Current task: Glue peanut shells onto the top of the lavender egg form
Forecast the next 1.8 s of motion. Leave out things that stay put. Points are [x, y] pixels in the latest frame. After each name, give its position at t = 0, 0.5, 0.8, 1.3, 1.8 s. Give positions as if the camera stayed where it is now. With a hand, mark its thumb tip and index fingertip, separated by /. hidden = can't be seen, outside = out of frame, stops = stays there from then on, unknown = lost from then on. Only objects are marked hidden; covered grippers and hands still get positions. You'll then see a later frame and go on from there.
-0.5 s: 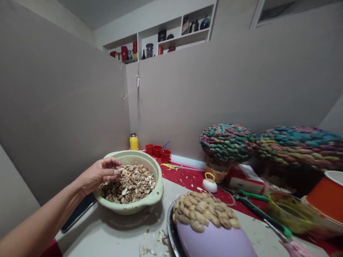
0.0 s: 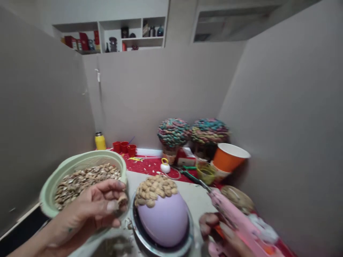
tan nut shell: [122, 202] [203, 253] outside outside outside
left hand: [121, 205]/[124, 187] outside/[192, 244] outside outside outside

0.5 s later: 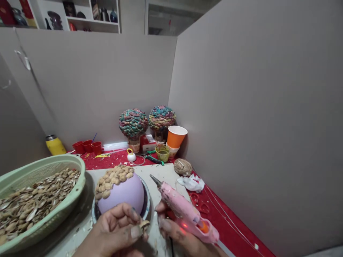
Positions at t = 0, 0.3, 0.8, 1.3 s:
pink hot glue gun: [183, 209] [178, 233] [172, 231] [172, 227]
tan nut shell: [144, 226] [149, 247] outside outside
left hand: [143, 229]/[137, 222] [150, 246]/[142, 243] [149, 248]/[145, 247] outside/[143, 249]
right hand: [162, 224]/[155, 215] [150, 240]/[153, 242] [147, 244]/[157, 251] [151, 235]/[163, 243]

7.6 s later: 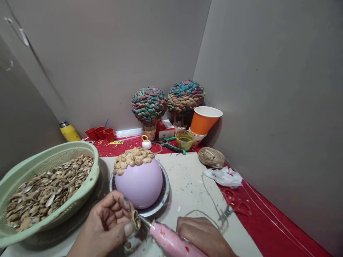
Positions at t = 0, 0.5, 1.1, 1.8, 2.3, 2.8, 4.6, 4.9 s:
pink hot glue gun: [174, 242] [174, 242] [173, 246] [178, 248] [178, 250] [177, 250] [187, 182] [180, 185]
tan nut shell: [136, 219] [134, 216] [131, 212] [137, 222] [136, 219] [135, 215] [112, 228] [80, 206]
left hand: [136, 223]/[127, 211] [133, 220]/[124, 208] [133, 215]/[123, 205] [137, 223]/[128, 211] [135, 221]/[126, 211] [135, 218]/[125, 207] [98, 241]/[91, 219] [62, 228]/[56, 209]
right hand: [185, 245]/outside [189, 249]/outside [184, 247]/outside [192, 252]/outside [185, 254]/outside [180, 252]/outside [180, 186]/[187, 189] [189, 194]/[189, 189]

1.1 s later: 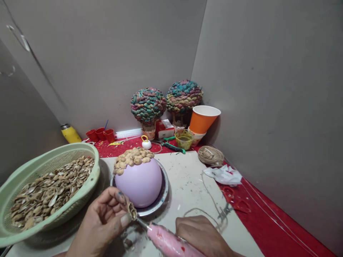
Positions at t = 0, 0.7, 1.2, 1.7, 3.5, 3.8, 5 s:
pink hot glue gun: [173, 243] [177, 245] [177, 246] [176, 247] [186, 181] [180, 184] [187, 196]
tan nut shell: [131, 210] [137, 220] [136, 217] [135, 213] [112, 225] [81, 204] hidden
left hand: [132, 213]/[123, 204] [136, 221]/[129, 210] [135, 219]/[127, 209] [135, 216]/[125, 205] [99, 236]/[92, 217] [64, 224]/[59, 207] [122, 176]/[130, 179]
right hand: [182, 243]/outside [190, 248]/outside [183, 249]/outside [179, 248]/outside [179, 185]/[187, 188] [189, 193]/[189, 187] [135, 154]/[127, 152]

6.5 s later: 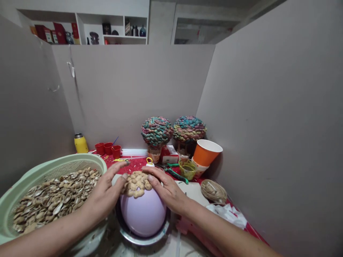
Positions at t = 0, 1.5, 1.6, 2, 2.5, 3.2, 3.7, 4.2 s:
left hand: [126, 174]/[129, 165] [131, 186]/[140, 178] [131, 186]/[140, 178] [131, 187]/[140, 177] [129, 189]/[135, 176] [130, 190]/[138, 179] stops
right hand: [149, 176]/[141, 172] [140, 200]/[136, 201] [140, 200]/[136, 202] [141, 201]/[135, 201] [144, 206]/[138, 202] [148, 211]/[140, 207] [149, 209]/[142, 205] [145, 216]/[136, 208]

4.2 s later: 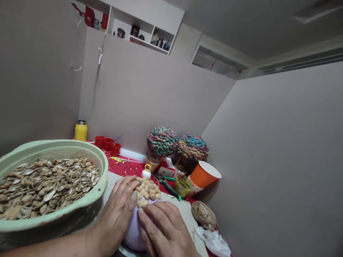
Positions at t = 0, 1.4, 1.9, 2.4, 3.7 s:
pink hot glue gun: hidden [170, 230] [179, 232] outside hidden
lavender egg form topped with shells: [141, 216] [136, 209] stops
right hand: [148, 225]/[140, 214] [185, 251]/[174, 223] [186, 249]/[182, 222] outside unknown

